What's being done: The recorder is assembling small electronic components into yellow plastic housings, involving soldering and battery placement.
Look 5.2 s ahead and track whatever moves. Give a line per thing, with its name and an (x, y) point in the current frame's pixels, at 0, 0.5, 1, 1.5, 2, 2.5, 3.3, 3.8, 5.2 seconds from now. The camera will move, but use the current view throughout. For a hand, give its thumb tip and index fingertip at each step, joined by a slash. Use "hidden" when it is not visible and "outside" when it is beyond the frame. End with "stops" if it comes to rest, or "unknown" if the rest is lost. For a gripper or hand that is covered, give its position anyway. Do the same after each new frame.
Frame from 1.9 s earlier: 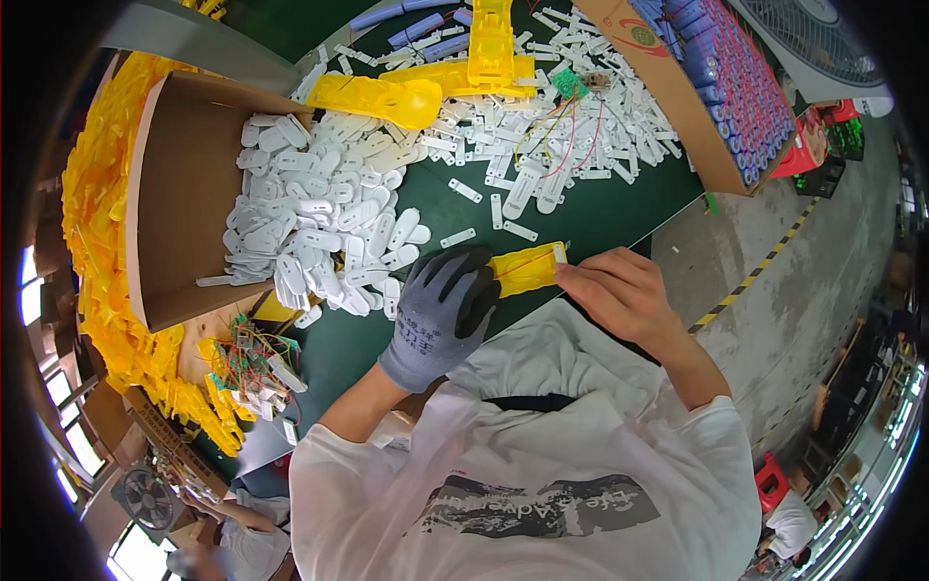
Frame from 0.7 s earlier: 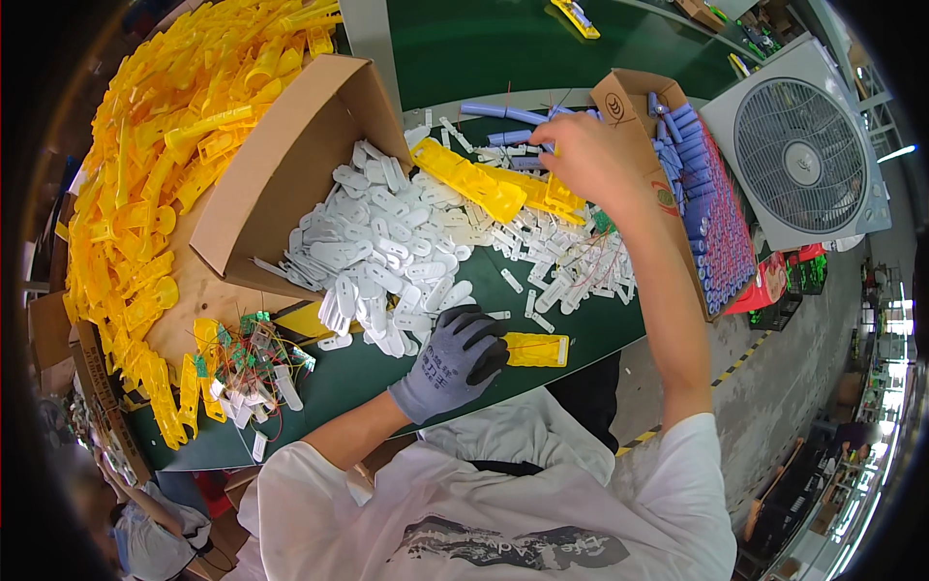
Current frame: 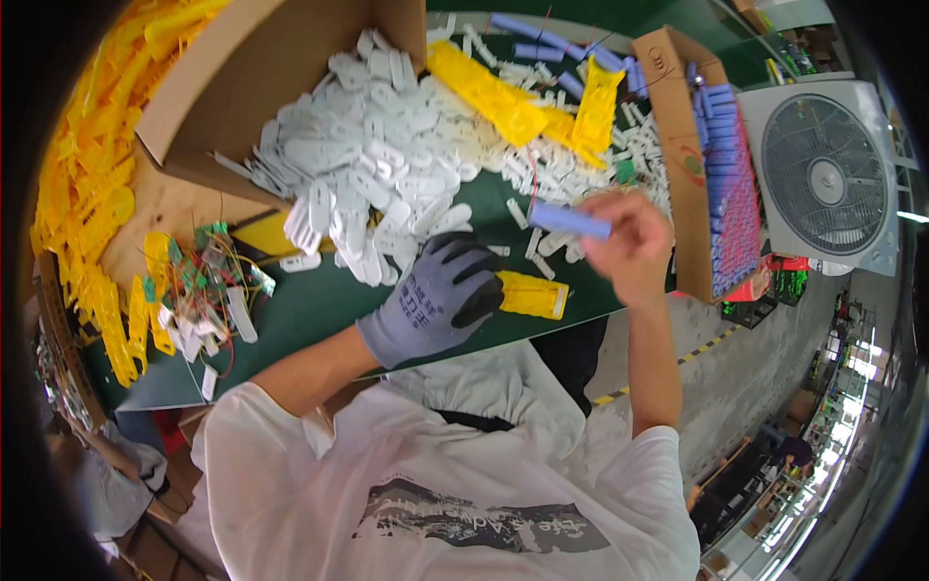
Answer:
yellow plastic housing: (499, 289) (496, 292) (501, 290) (492, 288) (468, 247) (431, 250) (398, 206) (434, 221) (438, 234)
purple battery cell: (570, 221) (526, 299) (533, 295) (524, 295) (506, 293) (438, 292) (400, 246) (436, 268) (447, 281)
small white plastic strip: hidden hidden hidden hidden hidden hidden (478, 162) (495, 225) (478, 223)
left hand: (490, 305)/(494, 285) (484, 307)/(495, 289) (485, 302)/(502, 272) (485, 309)/(497, 283) (500, 308)/(435, 202) (454, 240)/(444, 191) (396, 180)/(387, 146) (449, 206)/(444, 174) (452, 222)/(455, 200)
right hand: (585, 235)/(596, 217) (538, 311)/(533, 295) (536, 306)/(533, 294) (524, 310)/(525, 284) (494, 319)/(540, 280) (539, 277)/(551, 249) (482, 176)/(483, 168) (471, 232)/(469, 233) (470, 250)/(484, 195)

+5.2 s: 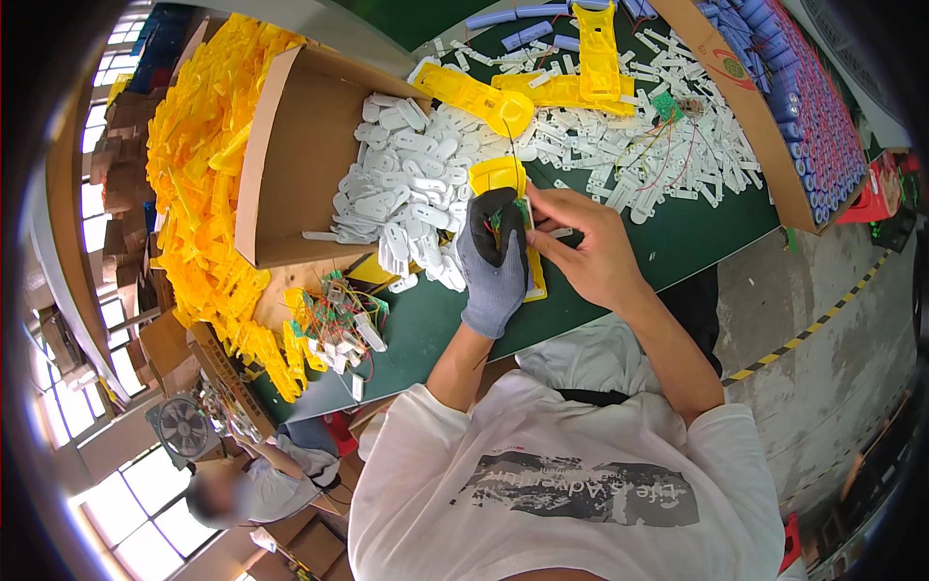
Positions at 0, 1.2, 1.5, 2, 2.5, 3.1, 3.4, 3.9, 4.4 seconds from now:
yellow plastic housing: (515, 229) (482, 34) outside outside outside stops
yellow plastic housing: (598, 51) (598, 51) (598, 51) (598, 51) (599, 49) (509, 160) (486, 206) (450, 161) (546, 176)
purple battery cell: (527, 272) (498, 66) outside outside outside stops
green circuit board with wires: (666, 106) (666, 106) (666, 106) (666, 106) (666, 106) (666, 106) (666, 106) (640, 222) (595, 193)
left hand: (512, 219)/(508, 198) outside outside outside (608, 79)/(546, 36) (568, 217)/(535, 171) (545, 222)/(531, 207) (515, 197)/(486, 166) (575, 184)/(569, 139)
right hand: (532, 239)/(525, 187) (624, 245)/(618, 227) (639, 265)/(634, 248) (632, 288)/(620, 273) (629, 260)/(619, 247) (674, 180)/(671, 156) (632, 200)/(612, 188) (722, 178)/(712, 150) (627, 189)/(632, 156)

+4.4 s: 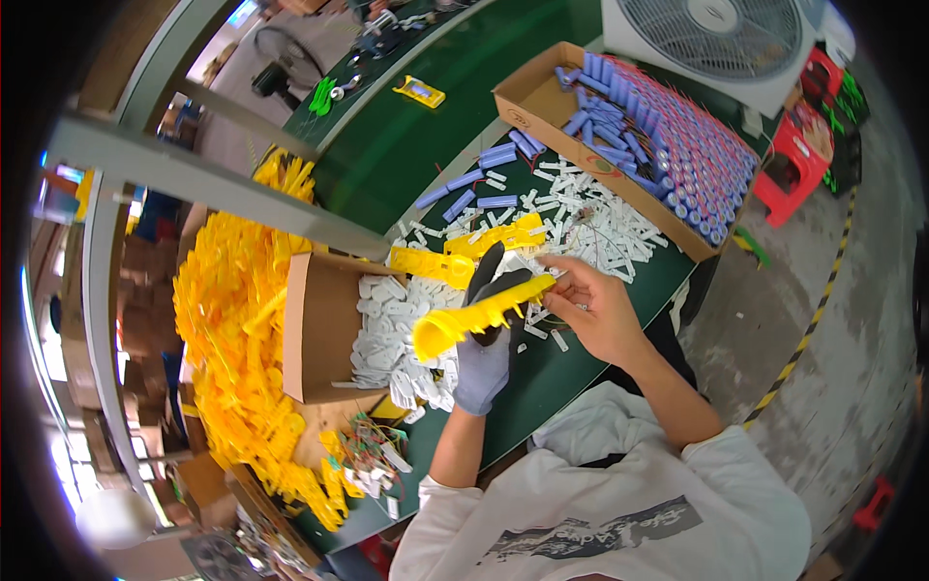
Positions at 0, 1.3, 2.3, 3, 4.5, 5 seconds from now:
yellow plastic housing: (482, 314) (374, 278) (553, 319) (552, 323) (525, 332) (538, 327)
green circuit board with wires: (534, 311) (550, 326) (550, 298) (553, 307) (532, 310) (549, 299)
left hand: (510, 311)/(498, 281) (401, 279)/(377, 262) (540, 327)/(544, 292) (551, 330)/(541, 292) (514, 325)/(520, 312) (531, 318)/(531, 307)
right hand: (547, 301)/(546, 276) (553, 351)/(540, 310) (559, 295)/(566, 295) (554, 299)/(567, 299) (540, 314)/(547, 317) (548, 306)/(555, 314)

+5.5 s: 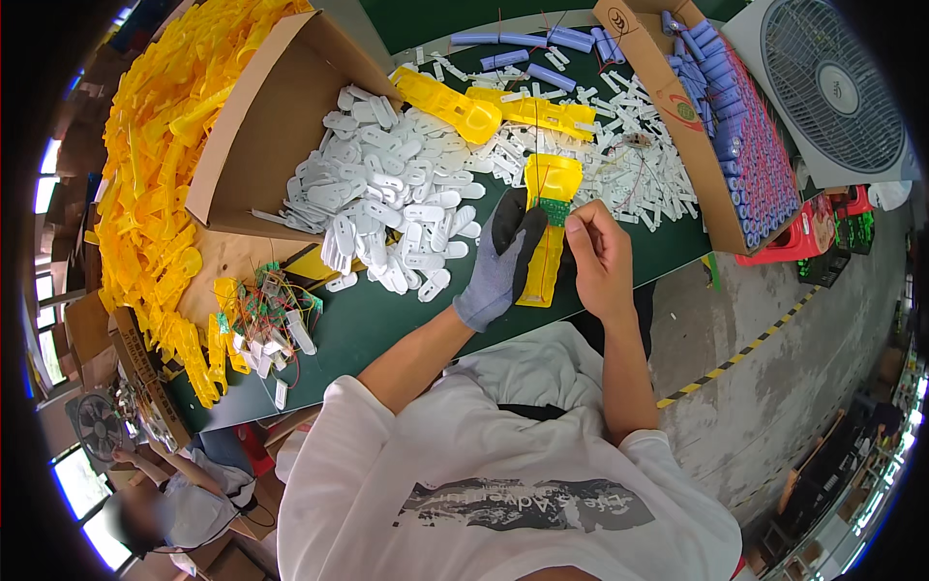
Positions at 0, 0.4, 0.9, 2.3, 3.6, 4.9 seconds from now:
yellow plastic housing: (546, 231) (553, 235) (565, 238) (512, 222) (532, 293) (507, 283)
green circuit board with wires: (553, 212) (566, 211) (574, 212) (499, 204) hidden hidden
left hand: (540, 214)/(545, 206) (542, 215)/(552, 201) (544, 217)/(554, 199) (515, 202)/(520, 197) (514, 305)/(521, 289) (498, 304)/(502, 279)
right hand: (570, 221)/(572, 235) (566, 216)/(576, 198) (563, 220)/(571, 205) (539, 276)/(555, 218) (574, 321)/(562, 272) (579, 285)/(589, 273)

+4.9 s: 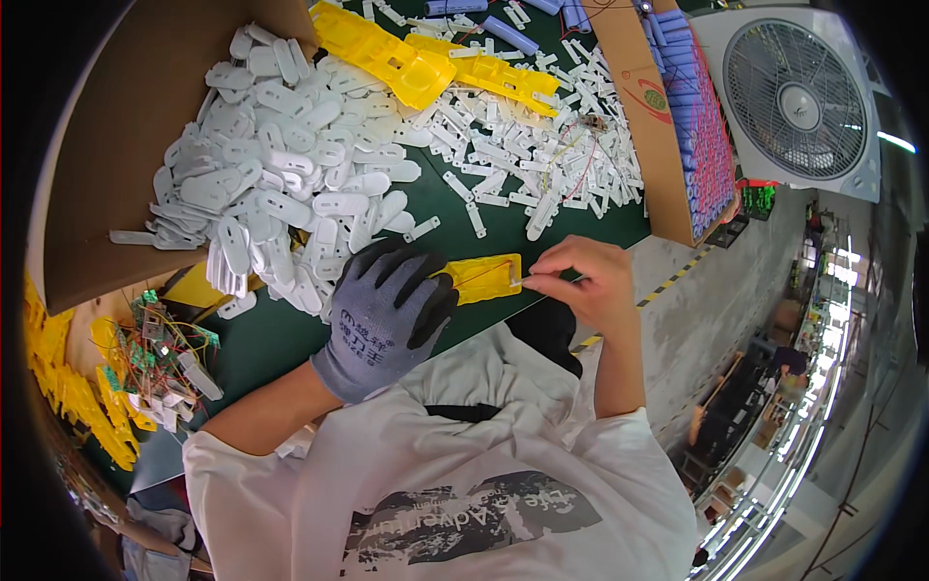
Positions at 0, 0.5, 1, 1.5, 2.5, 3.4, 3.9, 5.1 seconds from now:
yellow plastic housing: (450, 282) (457, 285) (451, 284) (454, 294) (453, 283) (457, 274) (458, 275) (413, 214)
purple battery cell: (509, 35) (509, 35) (509, 35) (509, 35) (536, 22) (482, 290) (491, 273) (428, 274)
left hand: (437, 305)/(447, 280) (452, 306)/(452, 279) (448, 309)/(447, 283) (457, 310)/(456, 291) (451, 300)/(457, 280) (449, 304)/(450, 277) (445, 304)/(447, 266) (427, 220)/(369, 149)
right hand: (532, 279)/(544, 266) (530, 282)/(533, 269) (518, 276)/(520, 247) (468, 197)/(460, 173) (529, 36)/(533, 21) (496, 296)/(479, 274) (490, 284)/(481, 268) (461, 308)/(479, 242)

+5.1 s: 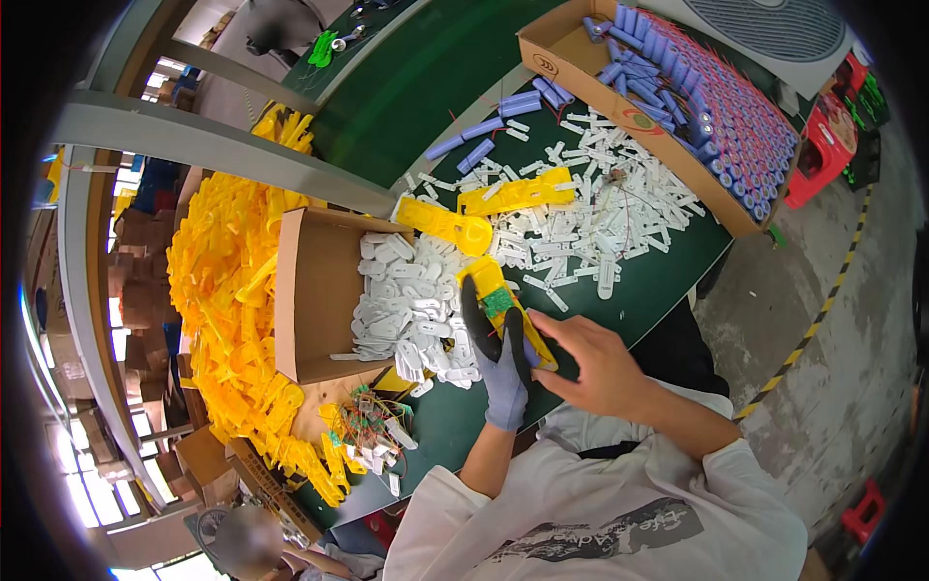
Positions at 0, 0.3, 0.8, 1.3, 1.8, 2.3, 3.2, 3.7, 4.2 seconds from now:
yellow plastic housing: (507, 314) (503, 321) (436, 322) (483, 321) (498, 318) (508, 321) (496, 324) (502, 321) (514, 313)
purple battery cell: (528, 350) (517, 353) (455, 348) (494, 354) (510, 351) (517, 356) (521, 355) hidden hidden
green circuit board with wires: (496, 302) (490, 305) (415, 311) (473, 300) (492, 296) (502, 302) (494, 303) (502, 296) (509, 291)
small white plastic strip: hidden hidden (515, 277) (521, 269) (535, 294) (535, 301) (507, 301) hidden hidden
left hand: (516, 315)/(464, 284) (503, 314)/(462, 283) (434, 318)/(396, 293) (475, 310)/(460, 284) (492, 302)/(483, 279) (507, 312)/(493, 284) (496, 316)/(481, 292) (511, 312)/(493, 286) (511, 311)/(498, 288)
right hand: (547, 368)/(539, 322) (591, 286)/(585, 250) (528, 288)/(527, 274) (515, 295)/(511, 279) (506, 308)/(519, 304) (503, 317)/(521, 308) (501, 315)/(501, 281) (519, 311)/(505, 272) (523, 300)/(515, 278)

